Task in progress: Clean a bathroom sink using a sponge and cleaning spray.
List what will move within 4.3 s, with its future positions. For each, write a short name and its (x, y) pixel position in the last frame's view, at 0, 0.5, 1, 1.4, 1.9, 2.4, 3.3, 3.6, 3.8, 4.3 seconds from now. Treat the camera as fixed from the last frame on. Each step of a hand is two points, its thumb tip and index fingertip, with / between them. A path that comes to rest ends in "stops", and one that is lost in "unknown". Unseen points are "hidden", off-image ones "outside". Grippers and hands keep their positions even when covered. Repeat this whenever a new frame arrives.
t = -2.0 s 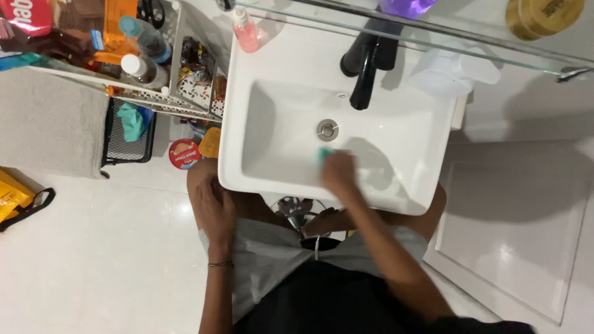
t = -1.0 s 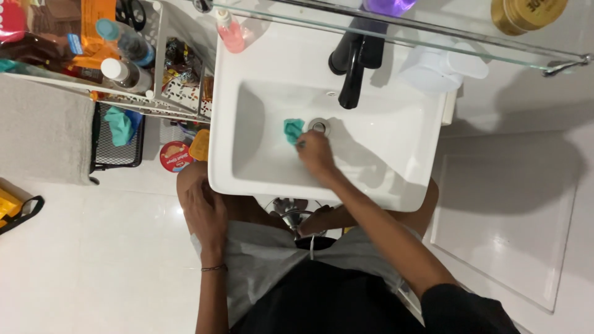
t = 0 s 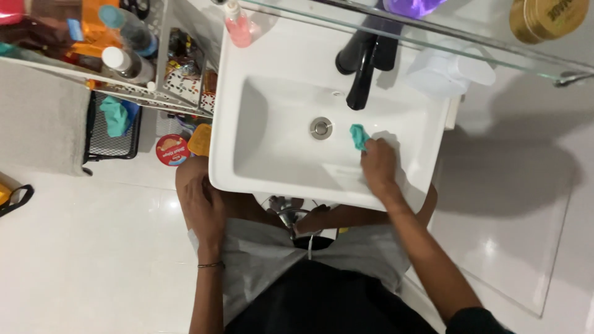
small teal cleaning cloth: (358, 136) (267, 149) (370, 115) (359, 155) (410, 127) (388, 184) (287, 173) (246, 159) (314, 164) (243, 150)
left hand: (211, 186)/(207, 174) (220, 166)/(203, 146) (237, 172)/(214, 147) (245, 191)/(220, 166) (234, 167)/(204, 141) (230, 166)/(207, 142) (201, 195)/(176, 179) (202, 193)/(174, 178) (202, 193)/(176, 178) (196, 194)/(176, 178)
right hand: (362, 148)/(360, 149) (281, 166)/(269, 150) (391, 122)/(389, 126) (364, 161)/(361, 147) (388, 163)/(411, 137) (372, 218)/(393, 191) (289, 211)/(287, 177) (249, 195)/(245, 171) (323, 180)/(327, 188) (243, 185)/(250, 158)

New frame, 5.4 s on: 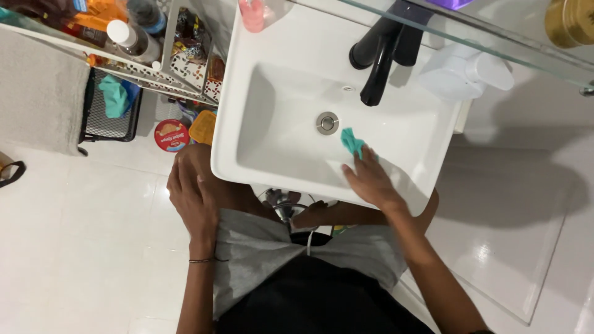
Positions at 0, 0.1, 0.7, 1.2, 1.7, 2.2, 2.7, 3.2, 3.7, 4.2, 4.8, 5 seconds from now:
small teal cleaning cloth: (352, 142) (336, 118) (346, 115) (309, 115) (295, 108) (356, 143) (249, 80) (270, 103) (239, 136) (229, 104) (367, 160) (333, 148)
left hand: (200, 176)/(183, 158) (201, 177)/(182, 159) (203, 176)/(183, 161) (291, 146)/(289, 129) (286, 129)/(290, 121) (349, 166)/(355, 164) (264, 114)/(262, 100) (253, 133)/(256, 127) (243, 160)/(235, 148) (239, 122)/(234, 115) (366, 175)/(363, 169) (320, 151)/(319, 152)
right hand: (345, 166)/(357, 148) (319, 151)/(336, 131) (332, 150)/(349, 123) (312, 143)/(313, 128) (374, 168)/(375, 179) (374, 167)/(377, 180) (378, 168)/(379, 182) (379, 170)/(380, 184) (378, 171)/(379, 182) (378, 171)/(379, 182) (399, 174)/(389, 174) (397, 175)/(388, 175)

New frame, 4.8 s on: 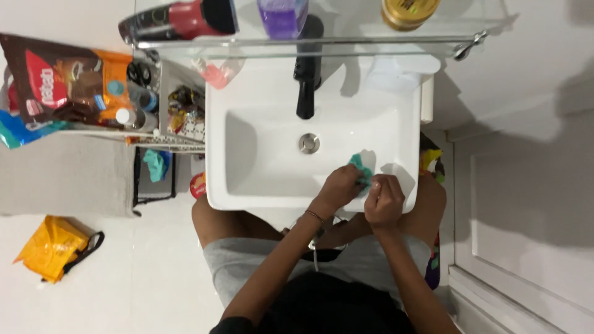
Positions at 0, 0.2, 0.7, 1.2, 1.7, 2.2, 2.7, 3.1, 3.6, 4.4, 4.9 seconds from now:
small teal cleaning cloth: (360, 170) (330, 165) (308, 137) (258, 137) (322, 158) (264, 152) (250, 123) (327, 179) (353, 132) (303, 155) (301, 131)
left hand: (361, 185)/(358, 179) (318, 170)/(318, 171) (321, 155)/(324, 141) (260, 155)/(263, 153) (321, 164)/(323, 162) (265, 166)/(266, 168) (250, 144)/(251, 135) (332, 189)/(322, 187) (350, 145)/(354, 137) (306, 172)/(309, 171) (293, 133)/(295, 136)
right hand: (377, 178)/(372, 179) (376, 179)/(371, 180) (373, 179)/(370, 182) (371, 178)/(370, 180) (370, 178)/(370, 182) (369, 177)/(369, 181) (369, 179)/(369, 184) (375, 186)/(372, 184) (372, 188)/(369, 189) (370, 187)/(370, 187) (366, 188)/(367, 188)

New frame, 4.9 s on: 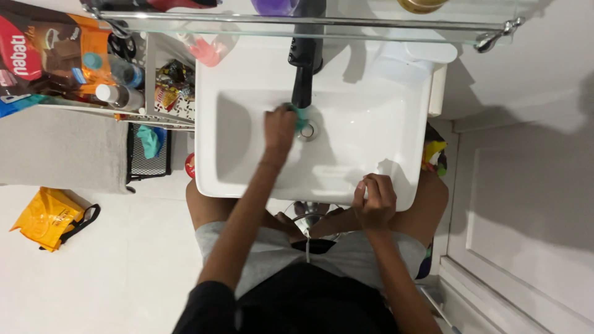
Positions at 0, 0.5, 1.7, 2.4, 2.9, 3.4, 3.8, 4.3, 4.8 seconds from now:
small teal cleaning cloth: (298, 117) (296, 138) (347, 148) (336, 155) (259, 158) (357, 165) (268, 145) (357, 155) (274, 147)
left hand: (289, 119)/(291, 122) (312, 145)/(312, 147) (342, 157)/(344, 154) (340, 168)/(342, 167) (257, 169)/(256, 170) (348, 175)/(348, 173) (261, 157)/(263, 155) (351, 172)/(356, 164) (241, 147)/(232, 116)
right hand: (363, 181)/(364, 181) (364, 179)/(364, 179) (361, 179)/(364, 178) (363, 179)/(364, 178) (361, 176)/(364, 178) (360, 176)/(363, 177) (361, 177)/(364, 176) (374, 167)/(374, 162) (281, 171)/(279, 168)

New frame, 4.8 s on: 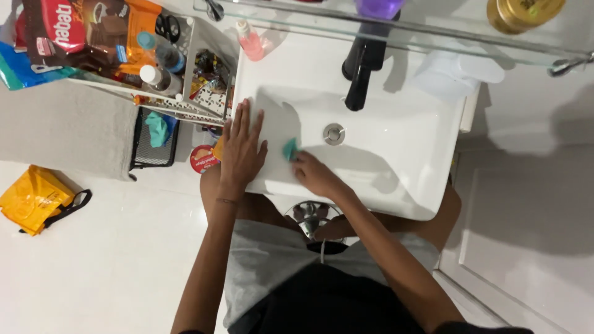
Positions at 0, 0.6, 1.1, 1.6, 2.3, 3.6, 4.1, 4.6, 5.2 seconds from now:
small teal cleaning cloth: (291, 149) (280, 143) (326, 159) (286, 67) (271, 95) (378, 159) (355, 170) (376, 164) (329, 160)
right hand: (295, 173)/(292, 170) (271, 165)/(280, 148) (332, 169)/(324, 160) (291, 83)/(292, 62) (293, 119)/(280, 98) (392, 171)/(387, 162) (348, 179)/(354, 187) (375, 182)/(373, 182) (336, 175)/(327, 167)

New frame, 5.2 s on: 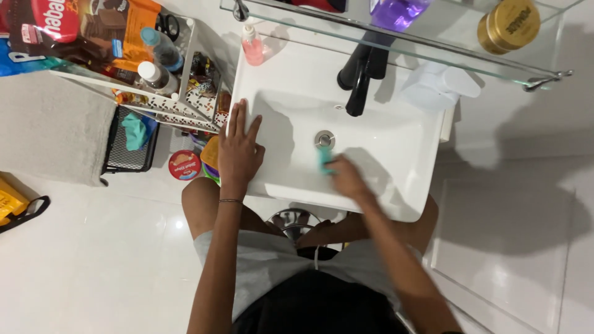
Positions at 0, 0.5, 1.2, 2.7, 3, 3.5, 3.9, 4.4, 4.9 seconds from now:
small teal cleaning cloth: (325, 161) (302, 139) (275, 142) (353, 164) (354, 172) (359, 177) (352, 174) stops
spray bottle of purple cleaner: (398, 13) (398, 13) (398, 13) (398, 13) (431, 23) hidden (423, 289) (292, 184) (266, 173)
left hand: (256, 146)/(258, 115) (256, 145)/(260, 115) (254, 143)/(255, 107) (461, 49)/(452, 20) (537, 24)/(513, 10) unknown
right hand: (332, 176)/(323, 168) (302, 158)/(297, 146) (282, 154)/(276, 147) (358, 175)/(357, 169) (358, 183)/(359, 174) (363, 187)/(364, 179) (357, 182)/(360, 173) stops

